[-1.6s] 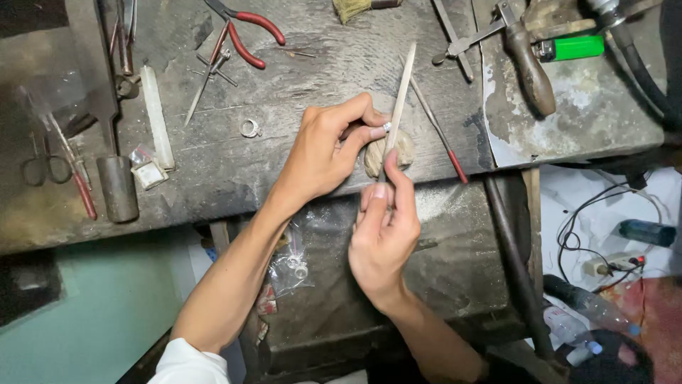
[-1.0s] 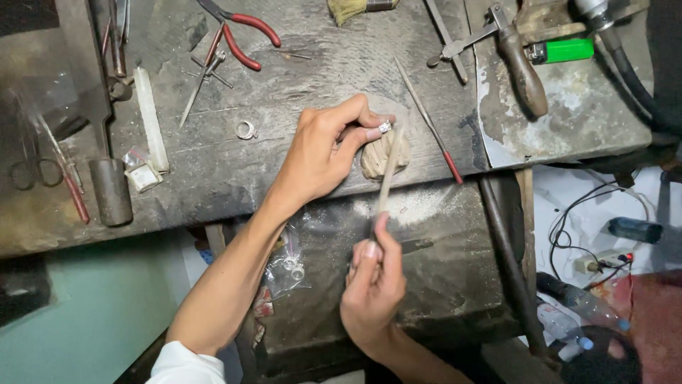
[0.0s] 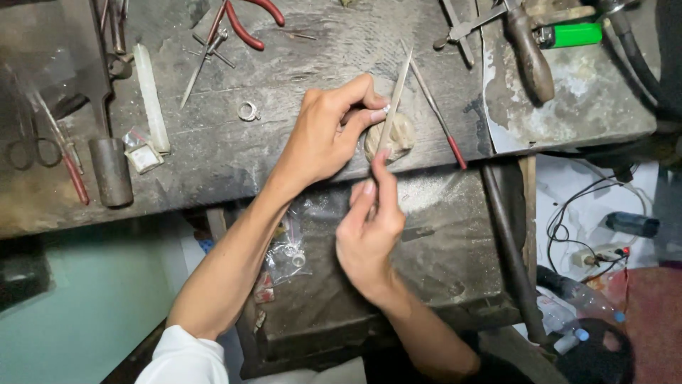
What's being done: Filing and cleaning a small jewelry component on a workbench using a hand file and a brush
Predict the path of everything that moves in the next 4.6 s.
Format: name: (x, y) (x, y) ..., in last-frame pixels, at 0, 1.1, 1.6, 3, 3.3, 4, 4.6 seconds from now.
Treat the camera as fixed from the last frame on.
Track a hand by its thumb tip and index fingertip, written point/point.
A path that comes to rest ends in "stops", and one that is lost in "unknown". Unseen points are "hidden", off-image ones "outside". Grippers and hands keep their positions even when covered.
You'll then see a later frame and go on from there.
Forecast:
wide patterned silver ring: (386, 110) (383, 112) (387, 111) (335, 221) (338, 264) (348, 239) (340, 232)
long flat steel file: (391, 115) (385, 173) (462, 109) hidden hidden (462, 131) (462, 131)
yellow-handled brush: outside outside outside hidden hidden (430, 238) (446, 237)
left hand: (386, 110)/(379, 112) (382, 114)/(373, 118) (382, 116)/(377, 113) (344, 218)/(335, 211) (348, 260)/(340, 254) (358, 243)/(353, 231) (352, 239)/(349, 232)
right hand: (372, 185)/(375, 155) (381, 234)/(380, 204) (479, 171)/(479, 151) unknown

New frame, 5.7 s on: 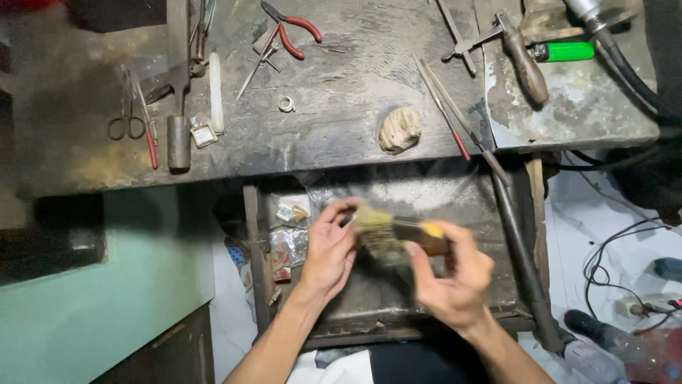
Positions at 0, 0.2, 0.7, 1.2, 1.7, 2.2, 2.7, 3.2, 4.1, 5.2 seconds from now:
wide patterned silver ring: (348, 217) (346, 219) (314, 215) (319, 43) (298, 38) (245, 40) (277, 163) (308, 206) hidden (333, 221)
yellow-handled brush: (403, 234) (424, 193) (376, 18) (372, 12) (332, 1) (336, 37) (327, 111) (283, 120) hidden (336, 126)
steel dividers: (259, 64) (259, 64) (259, 64) (259, 64) (253, 81) (255, 74) (258, 68) stops
left hand: (360, 224)/(353, 202) (342, 223)/(347, 211) (314, 219)/(325, 212) (351, 72)/(337, 66) (333, 68)/(328, 53) (276, 64)/(276, 51) (288, 164)/(281, 152) (311, 206)/(311, 199) (337, 226)/(339, 216) (339, 224)/(343, 210)
right hand: (418, 241)/(441, 224) (443, 214)/(451, 189) (409, 26)/(404, 21) (408, 21)/(374, 13) (367, 5)/outside (374, 44)/(363, 55) (351, 109)/(338, 112) (313, 122)/(297, 120) (363, 95)/(357, 81) (364, 136)/(354, 130)

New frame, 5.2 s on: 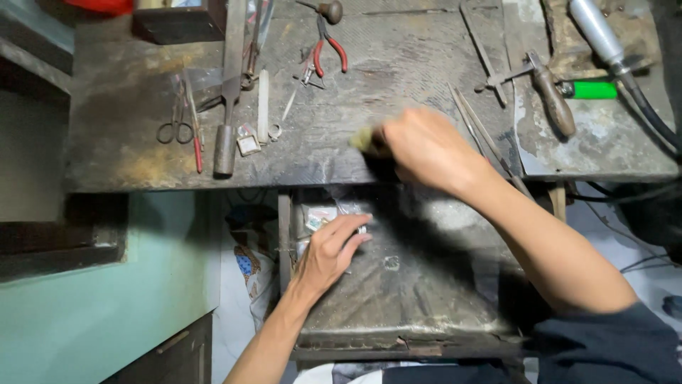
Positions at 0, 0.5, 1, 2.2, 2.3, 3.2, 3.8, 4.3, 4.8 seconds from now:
wide patterned silver ring: (361, 229) hidden hidden (396, 308) (398, 301) (421, 227) (503, 190) hidden hidden
long flat steel file: (489, 142) (489, 142) (489, 142) (489, 142) (489, 142) (489, 142) (482, 140) (377, 109) (341, 133)
red-handled needle file: (469, 128) (469, 128) (469, 128) (469, 128) (469, 128) (469, 128) (473, 131) (368, 97) (339, 115)
yellow-handled brush: (372, 140) (358, 169) (326, 130) (313, 155) (346, 167) (504, 261) (604, 275) (499, 112) (489, 125)
left hand: (368, 233)/(372, 219) (411, 363)/(401, 328) (400, 376)/(388, 369) (399, 308)/(406, 301) (399, 306)/(401, 304) (429, 232)/(430, 234) (505, 184)/(508, 191) (380, 172)/(372, 167) (328, 157)/(325, 165)
right hand: (398, 150)/(389, 144) (385, 157)/(381, 151) (339, 128)/(341, 130) (346, 140)/(310, 142) (370, 156)/(363, 160) (495, 268)/(517, 264) (591, 275)/(600, 280) (524, 123)/(500, 103) (523, 136)/(482, 135)

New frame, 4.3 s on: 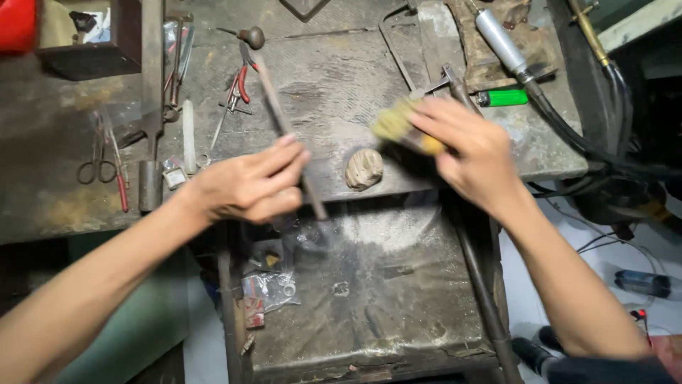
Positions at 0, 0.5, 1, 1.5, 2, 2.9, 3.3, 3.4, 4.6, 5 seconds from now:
wide patterned silver ring: hidden hidden hidden (298, 28) (297, 207) (347, 275) (342, 253) (341, 251) (293, 236) (302, 243)
long flat steel file: (288, 137) (262, 160) (252, 175) stops
red-handled needle file: (283, 123) (264, 140) (270, 153) stops
yellow-handled brush: (410, 130) (410, 141) (411, 219) (416, 59) (437, 139) (406, 212) (399, 190) (376, 203) (304, 156) (347, 284)
jeweler's saw with wooden handle: (449, 80) (449, 80) (449, 74) (302, 55) (295, 65) stops
left hand: (297, 199)/(292, 193) (249, 186)/(250, 193) (414, 95)/(437, 68) (275, 56)/(292, 25) (306, 230)/(306, 211) (355, 284)/(342, 276) (344, 270)/(340, 252) (343, 268)/(337, 250) (302, 241)/(292, 243) (318, 241)/(317, 244)
right hand: (435, 139)/(408, 122) (441, 149)/(402, 151) (454, 234)/(410, 220) (446, 88)/(425, 53) (464, 167)/(432, 137) (436, 231)/(415, 198) (418, 231)/(389, 195) (399, 235)/(369, 201) (332, 176)/(301, 154) (350, 286)/(350, 257)

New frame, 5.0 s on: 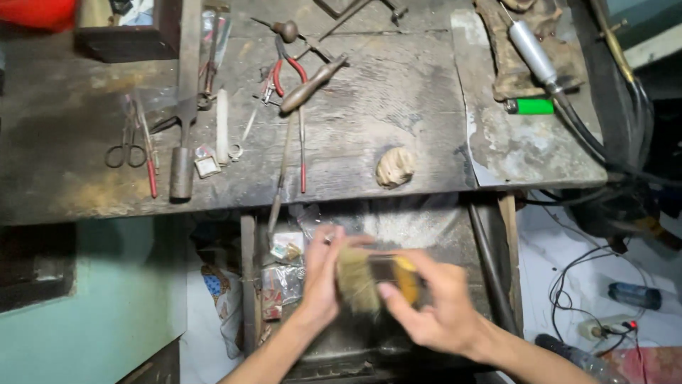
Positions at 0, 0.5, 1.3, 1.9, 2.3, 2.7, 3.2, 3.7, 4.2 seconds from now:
wide patterned silver ring: (329, 237) (374, 243) (394, 153) (404, 172) (406, 175) (406, 174) (400, 170) (398, 166) (397, 163)
red-handled needle file: (303, 147) (303, 147) (303, 147) (303, 147) (303, 147) (303, 147) (303, 147) (300, 145) (322, 182)
yellow-handled brush: (378, 278) (436, 233) (428, 99) stops
left hand: (345, 236)/(343, 239) (378, 253)/(384, 249) (395, 160)/(392, 139) (403, 180)/(402, 161) (403, 183)/(402, 162) (404, 178)/(404, 162) (401, 173)/(401, 161) (318, 176)/(338, 143) (388, 171)/(388, 160)
right hand: (387, 279)/(387, 251) (429, 247)/(437, 228) (411, 168)/(414, 161) (406, 181)/(405, 179) (409, 180)/(412, 181) (408, 179)/(424, 173) (405, 193)/(422, 157) (332, 170)/(322, 133) (352, 204)/(344, 170)

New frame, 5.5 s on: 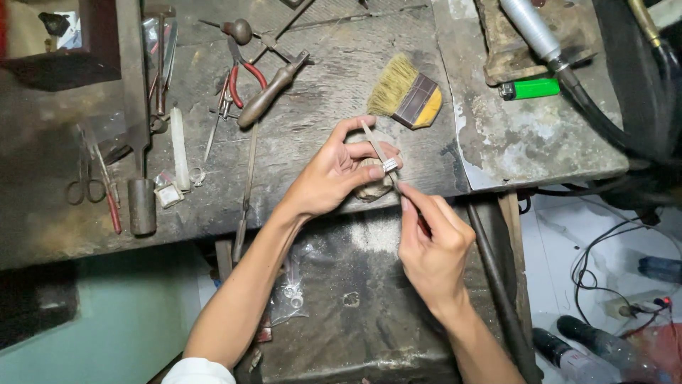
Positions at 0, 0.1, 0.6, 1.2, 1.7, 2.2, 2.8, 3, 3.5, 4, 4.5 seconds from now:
red-handled needle file: (392, 174) (400, 195) (405, 204) (407, 209) (394, 181) (392, 172) (406, 217) (401, 198) (391, 177) (389, 174) (397, 199)
left hand: (381, 173)/(375, 124) (380, 173)/(374, 123) (380, 174)/(374, 126) (382, 173)/(373, 123) (380, 173)/(373, 126) (380, 172)/(373, 127) (378, 176)/(371, 124) (378, 177)/(374, 126) (378, 174)/(375, 133) (376, 173)/(367, 142) (375, 174)/(364, 140)
right hand: (410, 206)/(402, 191) (415, 216)/(405, 201) (415, 224)/(406, 209) (418, 227)/(409, 213) (406, 207)/(401, 193) (405, 197)/(400, 182) (415, 233)/(406, 217) (413, 220)/(404, 205) (400, 205)/(397, 193) (398, 201)/(397, 186) (407, 219)/(401, 204)

